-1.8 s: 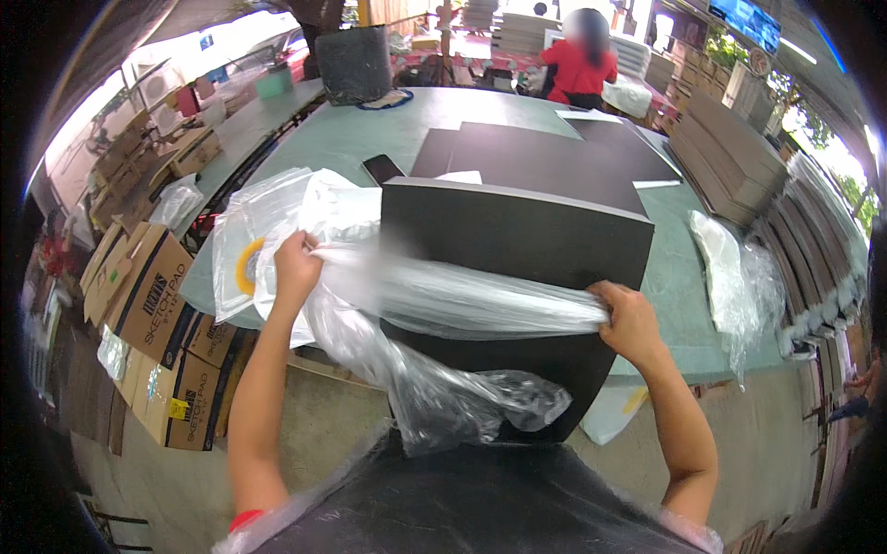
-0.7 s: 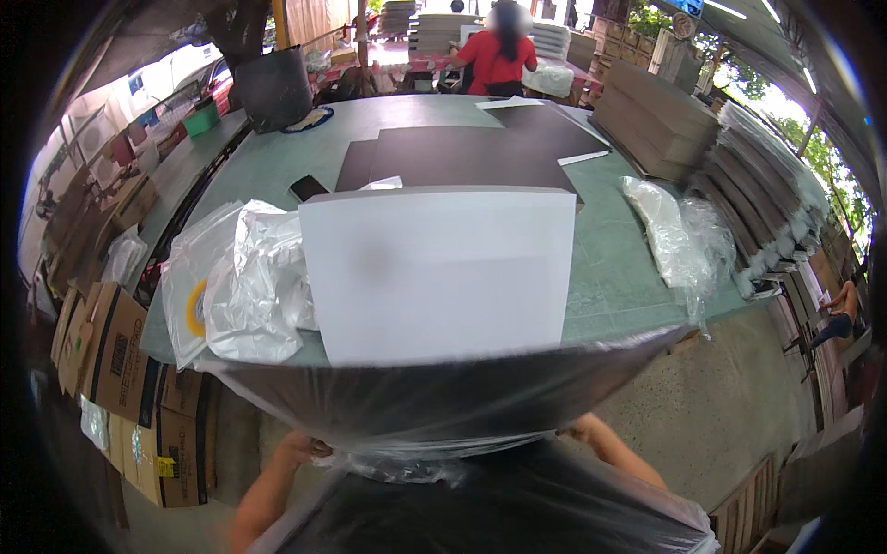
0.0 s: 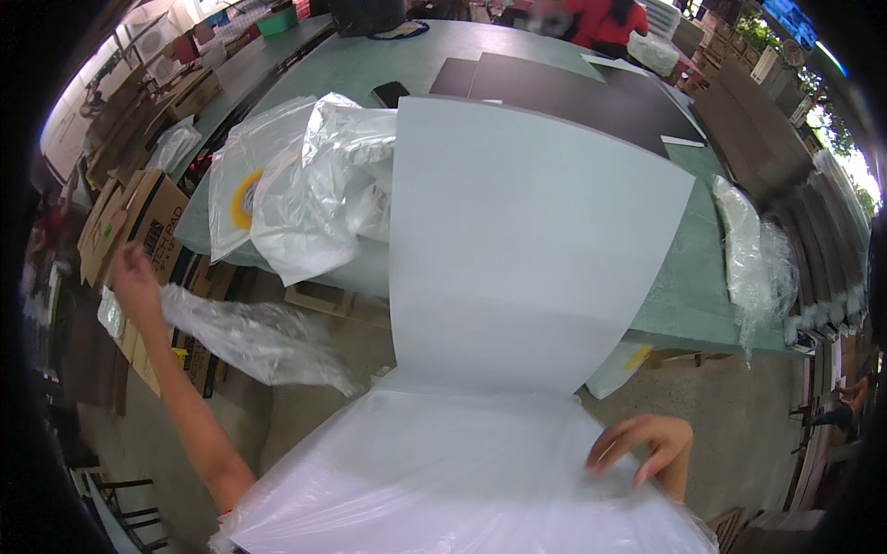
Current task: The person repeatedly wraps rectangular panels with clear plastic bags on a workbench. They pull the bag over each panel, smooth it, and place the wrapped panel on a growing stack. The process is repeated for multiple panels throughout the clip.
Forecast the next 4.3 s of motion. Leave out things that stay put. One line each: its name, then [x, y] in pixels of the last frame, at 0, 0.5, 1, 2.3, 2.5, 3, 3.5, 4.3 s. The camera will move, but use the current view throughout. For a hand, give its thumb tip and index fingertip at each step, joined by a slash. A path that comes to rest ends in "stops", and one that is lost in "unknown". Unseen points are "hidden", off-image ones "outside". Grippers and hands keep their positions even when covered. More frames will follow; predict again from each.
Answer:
black and white board: [464, 474] [463, 478] [474, 471] [526, 477] stops
clear plastic bag: [464, 474] [463, 479] [474, 471] [522, 476] stops
clear plastic bag: [256, 339] [286, 336] [359, 363] [473, 341] [465, 341] [479, 328] [473, 322] [498, 365]
left hand: [136, 248]/[134, 247] [392, 373]/[383, 370] [410, 490]/[429, 477] [457, 274]/[444, 295] [443, 266]/[425, 266] [383, 262]/[379, 268] [379, 262]/[372, 270] [491, 326]/[482, 346]
right hand: [636, 483]/[606, 471] [565, 472]/[539, 453] [607, 527]/[546, 521] [541, 335]/[547, 327] [539, 339]/[549, 340] [588, 310]/[575, 325] [612, 297]/[601, 329] [543, 428]/[527, 427]

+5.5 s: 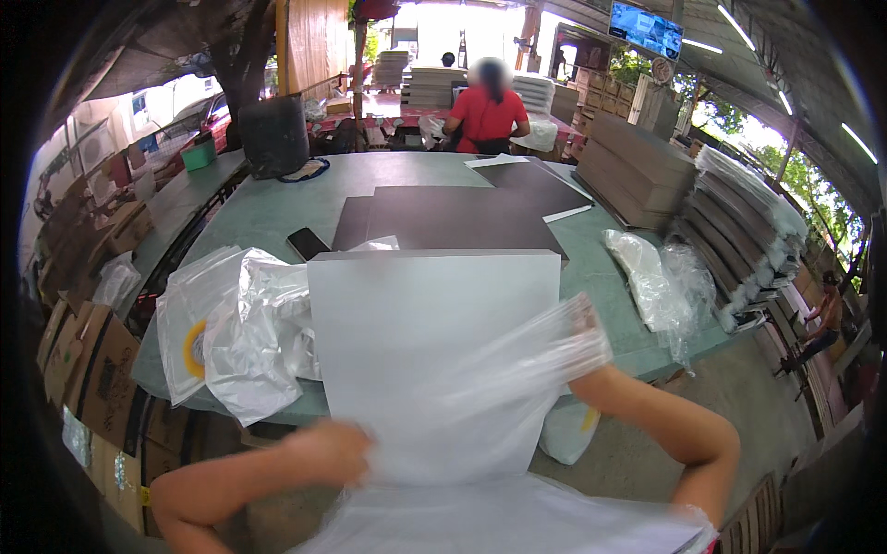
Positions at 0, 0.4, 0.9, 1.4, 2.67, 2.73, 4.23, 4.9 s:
black and white board: [434, 371] [434, 371] [435, 372] [435, 400] [409, 536] [410, 529] [450, 541] [450, 541]
clear plastic bag: [492, 381] [492, 384] [426, 294] [440, 398] outside outside [450, 541] [450, 541]
clear plastic bag: hidden hidden hidden hidden [308, 330] [308, 330] [308, 330] [287, 308]
left hand: [353, 461]/[356, 456] [356, 482]/[350, 476] [293, 298]/[310, 267] [312, 455]/[321, 440] [402, 503]/[400, 493] [406, 503]/[408, 499] [306, 322]/[304, 312] [287, 277]/[284, 257]
right hand: [563, 360]/[552, 336] [595, 287]/[607, 263] [587, 290]/[573, 261] [548, 423]/[536, 417] [502, 497]/[486, 494] [504, 495]/[493, 492] [495, 482]/[488, 472] [502, 489]/[488, 476]

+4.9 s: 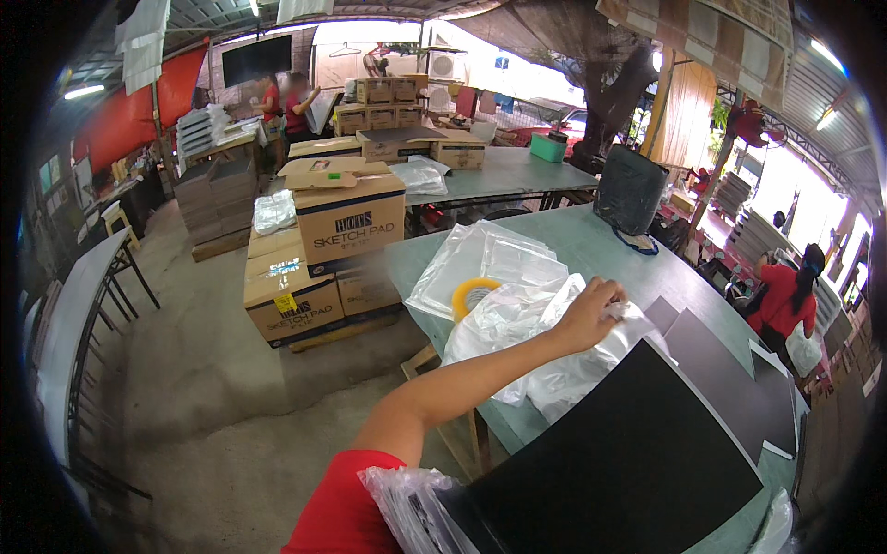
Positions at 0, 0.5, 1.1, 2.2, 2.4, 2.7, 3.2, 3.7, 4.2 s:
clear plastic bag: [589, 346] [577, 306] [555, 524] [583, 499] [573, 501] [574, 485] [583, 509] [599, 530] [606, 544]
clear plastic bag: hidden hidden hidden [500, 482] [493, 486] [498, 487] [504, 488] [534, 445] [549, 512]
left hand: [607, 324]/[618, 309] [569, 298]/[574, 292] [563, 513]/[572, 506] [554, 428]/[541, 439] [551, 426]/[545, 415] [584, 531]/[570, 523] [423, 425]/[416, 427] [556, 530]/[582, 505] [582, 548]/[567, 541]
right hand: outside outside [606, 545]/[613, 526] [620, 541]/[616, 535] [612, 545]/[609, 540] [601, 518]/[587, 524] [704, 547]/[696, 552] [657, 534]/[651, 529] outside

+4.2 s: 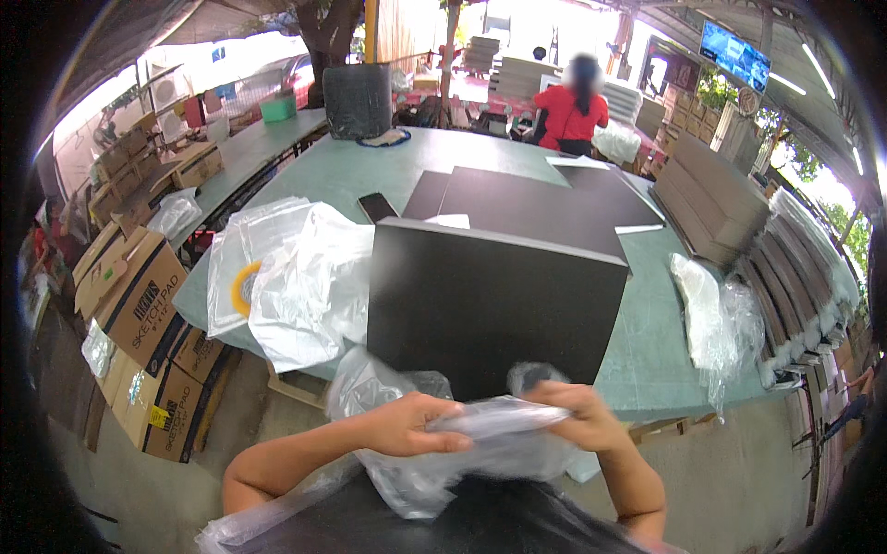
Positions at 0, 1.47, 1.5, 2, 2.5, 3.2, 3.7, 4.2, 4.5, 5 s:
black and white board: [485, 339] [485, 339] [485, 339] [485, 339] [490, 345] [478, 389] [423, 506] [497, 434] [467, 455] [501, 411]
clear plastic bag: [499, 422] [469, 374] [500, 375] [521, 388] [502, 278] [494, 339] [423, 503] [498, 434] [466, 455] [501, 410]
clear plastic bag: [395, 436] [345, 312] [363, 337] [398, 364] [405, 378] [389, 432] [335, 432] [308, 428] [286, 424] [270, 457]
left hand: [470, 444]/[457, 443] [343, 391]/[344, 384] [362, 417]/[363, 409] [359, 418]/[355, 412] [369, 254]/[388, 220] [321, 325]/[348, 295] [348, 486]/[357, 478] [384, 439]/[387, 434] [272, 421]/[325, 396] [259, 405]/[247, 370]
right hand: [541, 442]/[530, 442] [573, 418]/[572, 413] [592, 392]/[587, 386] [645, 314]/[647, 296] [639, 302]/[627, 259] [660, 366]/[652, 354] [600, 470]/[592, 456] [581, 469]/[572, 461] [579, 465]/[572, 458] [566, 468]/[559, 460]

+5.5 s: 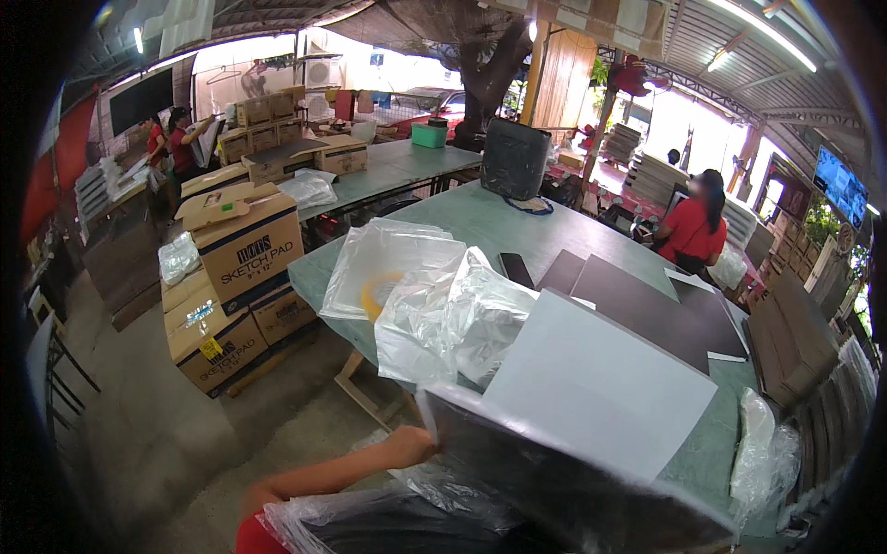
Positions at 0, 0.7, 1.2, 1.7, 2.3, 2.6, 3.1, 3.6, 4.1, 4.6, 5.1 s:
black and white board: [561, 485] [452, 541] [467, 535] [496, 553] stops
clear plastic bag: [561, 485] [453, 541] [469, 535] [500, 552] stops
clear plastic bag: [437, 482] [327, 409] [352, 458] [352, 458] [352, 458] [352, 458] [352, 458] [518, 454] [498, 474] [491, 480] [564, 493]
left hand: [437, 453]/[435, 448] [459, 506]/[450, 493] [431, 481]/[426, 474] [362, 502]/[352, 495] [364, 517]/[360, 511] [350, 501]/[348, 497] [484, 511]/[489, 505] [546, 418]/[540, 420] [541, 428]/[526, 436] [528, 435]/[510, 436] [567, 467]/[544, 463]
right hand: [584, 553]/[581, 545] [596, 542]/[590, 537] [568, 545]/[572, 542] outside/[602, 549] outside/[568, 544] outside [521, 548]/[523, 537] [546, 499]/[544, 487] [544, 472]/[563, 444] [563, 463]/[557, 464] [581, 461]/[571, 468]

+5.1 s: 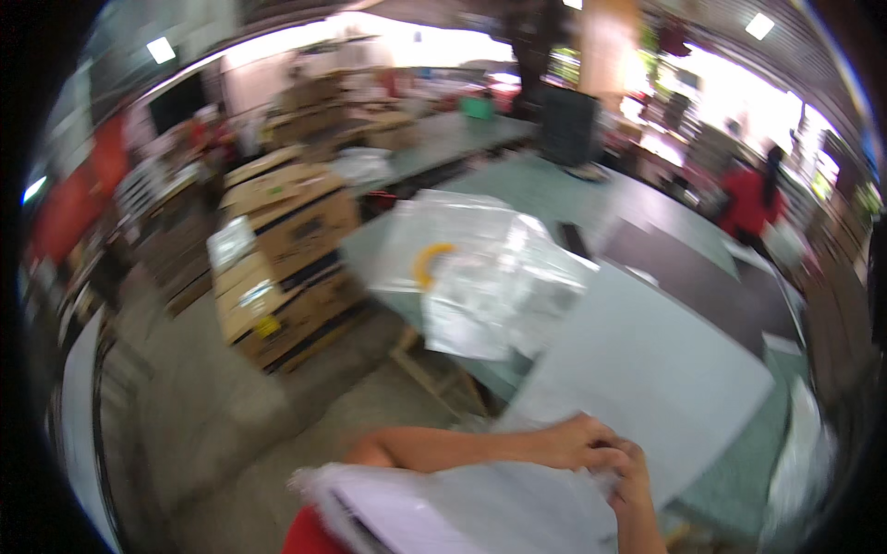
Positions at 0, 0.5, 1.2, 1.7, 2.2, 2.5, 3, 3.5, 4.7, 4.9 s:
black and white board: [638, 388] [638, 388] [638, 388] [638, 388] [638, 388] [638, 388] [638, 388] [638, 388] [626, 402] [628, 407]
clear plastic bag: [603, 478] [606, 424] [642, 470] [560, 484] [588, 474] [603, 488] [573, 453] [609, 480] [664, 338] [671, 337]
left hand: [608, 452]/[585, 446] [596, 446]/[583, 444] [620, 453]/[613, 457] [580, 464]/[573, 479] [523, 451]/[520, 441] [588, 493]/[575, 484] [494, 415]/[496, 401] [506, 471]/[505, 460] [554, 276]/[592, 256] [555, 272]/[578, 262]
right hand: [624, 446]/[613, 451] [634, 446]/[628, 440] [670, 465]/[654, 449] [595, 519]/[591, 510] [676, 511]/[688, 499] [622, 499]/[630, 491] [629, 507]/[622, 495] [668, 494]/[679, 459] [758, 415]/[768, 379] [767, 415]/[775, 386]

